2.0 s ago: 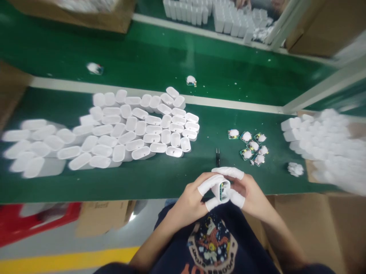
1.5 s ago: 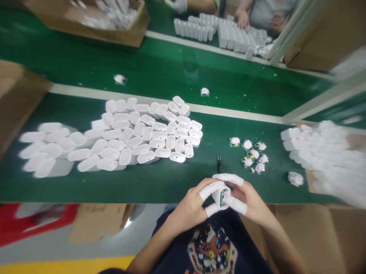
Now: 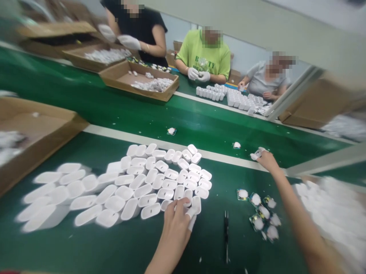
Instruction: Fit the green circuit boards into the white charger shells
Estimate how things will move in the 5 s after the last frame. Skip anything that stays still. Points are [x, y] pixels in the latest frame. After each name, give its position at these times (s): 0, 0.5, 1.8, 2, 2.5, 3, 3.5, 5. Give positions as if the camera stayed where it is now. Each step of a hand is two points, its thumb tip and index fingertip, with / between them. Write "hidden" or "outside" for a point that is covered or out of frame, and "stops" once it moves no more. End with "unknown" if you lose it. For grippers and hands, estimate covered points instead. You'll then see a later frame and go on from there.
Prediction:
white charger shell with circuit board: [257, 155] [276, 165] [276, 165] [276, 165] [276, 165] hidden hidden hidden
white charger shell: [196, 204] [199, 223] outside outside outside outside outside outside
green circuit board: [237, 145] [243, 147] outside outside outside outside outside outside
left hand: [187, 214]/[191, 220] [195, 233]/[203, 219] outside/[219, 260] outside/[219, 257] outside/[219, 257] outside/[221, 257] outside/[225, 265] outside/[229, 262]
right hand: [253, 155]/[256, 153] [236, 147]/[238, 143] outside outside outside outside outside outside

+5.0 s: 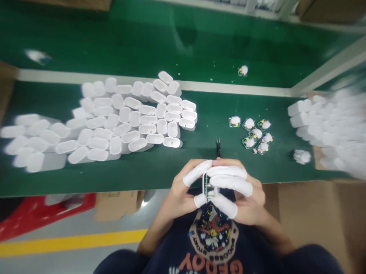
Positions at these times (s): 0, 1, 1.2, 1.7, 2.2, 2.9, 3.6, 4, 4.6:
white charger shell: [206, 185] [212, 182] [214, 182] [209, 174] [201, 161] [231, 98] [258, 42] stops
green circuit board: [208, 186] [215, 182] [216, 183] [210, 174] [202, 160] [230, 99] [258, 37] stops
white charger shell: [172, 142] [172, 142] [172, 142] [172, 142] [172, 142] [175, 140] [185, 157] [190, 167] [195, 173]
green circuit board: [234, 121] [234, 121] [234, 121] [234, 121] [234, 121] [234, 121] [234, 122] [236, 123] [219, 155]
left hand: [215, 194]/[214, 162] [216, 181]/[222, 164] [215, 179]/[222, 163] [211, 174]/[211, 158] [210, 169]/[204, 151] [167, 147]/[170, 139] [188, 158]/[187, 154] [192, 173]/[192, 150] [199, 177]/[196, 157]
right hand: [210, 195]/[208, 185] [217, 177]/[206, 161] [221, 175]/[208, 160] [220, 175]/[207, 164] [210, 177]/[202, 152] unknown

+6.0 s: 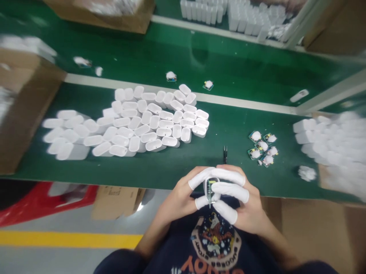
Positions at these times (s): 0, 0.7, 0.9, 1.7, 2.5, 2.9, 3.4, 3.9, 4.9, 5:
white charger shell: [210, 190] [216, 189] [217, 190] [219, 189] [225, 190] [226, 192] [225, 186] [233, 82] [243, 68] [243, 68]
green circuit board: [210, 192] [216, 189] [218, 190] [219, 189] [225, 190] [227, 193] [226, 187] [235, 80] [244, 62] [244, 62]
green circuit board: [171, 76] [171, 76] [171, 76] [171, 76] [171, 76] [171, 76] [171, 76] [171, 76] [266, 77] [270, 75]
left hand: [215, 196]/[218, 170] [218, 198]/[221, 172] [222, 200]/[225, 173] [221, 195]/[229, 173] [222, 197]/[228, 176] [223, 197]/[228, 176] [221, 186]/[226, 170] [196, 144]/[199, 137] [188, 139]/[196, 138] [188, 138]/[195, 135]
right hand: [212, 201]/[209, 184] [218, 196]/[216, 171] [225, 197]/[221, 173] [219, 189]/[217, 174] [224, 193]/[219, 174] [222, 193]/[218, 177] [219, 194]/[215, 164] [220, 99]/[223, 98] [259, 92]/[261, 92] [264, 94]/[265, 97]

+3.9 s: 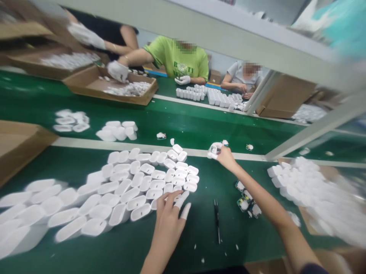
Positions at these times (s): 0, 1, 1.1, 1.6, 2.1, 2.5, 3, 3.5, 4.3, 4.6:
white charger shell: [214, 151] [220, 144] stops
green circuit board: [216, 151] [220, 143] [220, 143] [220, 143] [220, 143] [220, 143] [220, 143] [220, 143] [220, 143] hidden
white charger shell: [177, 190] [180, 190] [179, 190] [213, 231] [228, 241] [217, 246] [214, 258] [212, 259] [221, 266] [220, 264]
green circuit board: [225, 142] [239, 146] [242, 149] [232, 221] [247, 220] [238, 254] [222, 271] [220, 270] [223, 266] [221, 264]
left hand: [185, 202]/[188, 195] [175, 196]/[184, 194] [175, 195]/[183, 190] [221, 233]/[211, 216] [230, 260]/[226, 221] [223, 257]/[219, 225] [220, 270]/[220, 239] outside/[216, 237] outside/[223, 246] outside/[219, 242]
right hand: [205, 155]/[207, 152] [234, 144]/[235, 144] [238, 147]/[239, 148] [241, 226]/[240, 216] [255, 221]/[242, 200] [247, 266]/[246, 248] outside/[227, 268] outside/[222, 265] outside/[215, 241] [223, 271]/[216, 241]

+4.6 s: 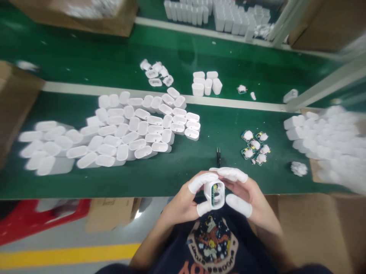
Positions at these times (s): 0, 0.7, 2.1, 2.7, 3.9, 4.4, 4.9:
white charger shell: [216, 194] [219, 195] [226, 193] [211, 73] [219, 79] stops
green circuit board: [216, 194] [222, 196] [228, 193] [214, 71] [219, 76] stops
white charger shell: [160, 147] [160, 147] [160, 147] [160, 147] [189, 168] [199, 178] [232, 195]
green circuit board: [248, 153] [248, 153] [248, 153] [248, 153] [248, 157] [242, 162] [236, 171]
left hand: [217, 203]/[218, 179] [216, 199]/[225, 182] [222, 196]/[227, 176] [165, 154]/[166, 146] [191, 171]/[187, 160] [202, 182]/[200, 165] [236, 207]/[240, 183]
right hand: [218, 199]/[214, 177] [221, 192]/[215, 181] [225, 194]/[221, 177] [205, 102]/[207, 98] [250, 160]/[246, 162] [244, 161]/[240, 156] [241, 178]/[244, 167]

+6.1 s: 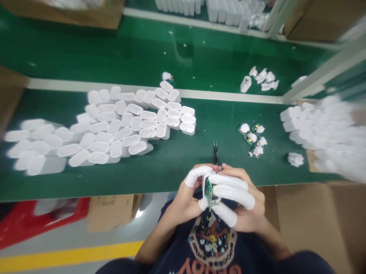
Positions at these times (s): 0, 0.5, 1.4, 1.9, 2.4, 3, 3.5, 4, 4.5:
white charger shell: [208, 187] [211, 186] [216, 192] [221, 194] [217, 191] [221, 191] [222, 194] [224, 188] [216, 149]
green circuit board: [209, 193] [213, 188] [217, 194] [222, 196] [218, 192] [222, 193] [224, 195] [228, 190] [218, 147]
left hand: [217, 195]/[213, 174] [219, 192]/[213, 171] [221, 196]/[219, 179] [224, 198]/[226, 180] [222, 196]/[221, 178] [220, 192]/[225, 179] [221, 195]/[226, 180] [220, 189]/[225, 175] [208, 160]/[206, 140]
right hand: [211, 200]/[208, 192] [209, 195]/[209, 181] [214, 194]/[212, 170] [221, 192]/[218, 170] [220, 196]/[216, 172] [220, 191]/[213, 175] [222, 188]/[215, 177] [218, 194]/[214, 174] [211, 156]/[209, 145]

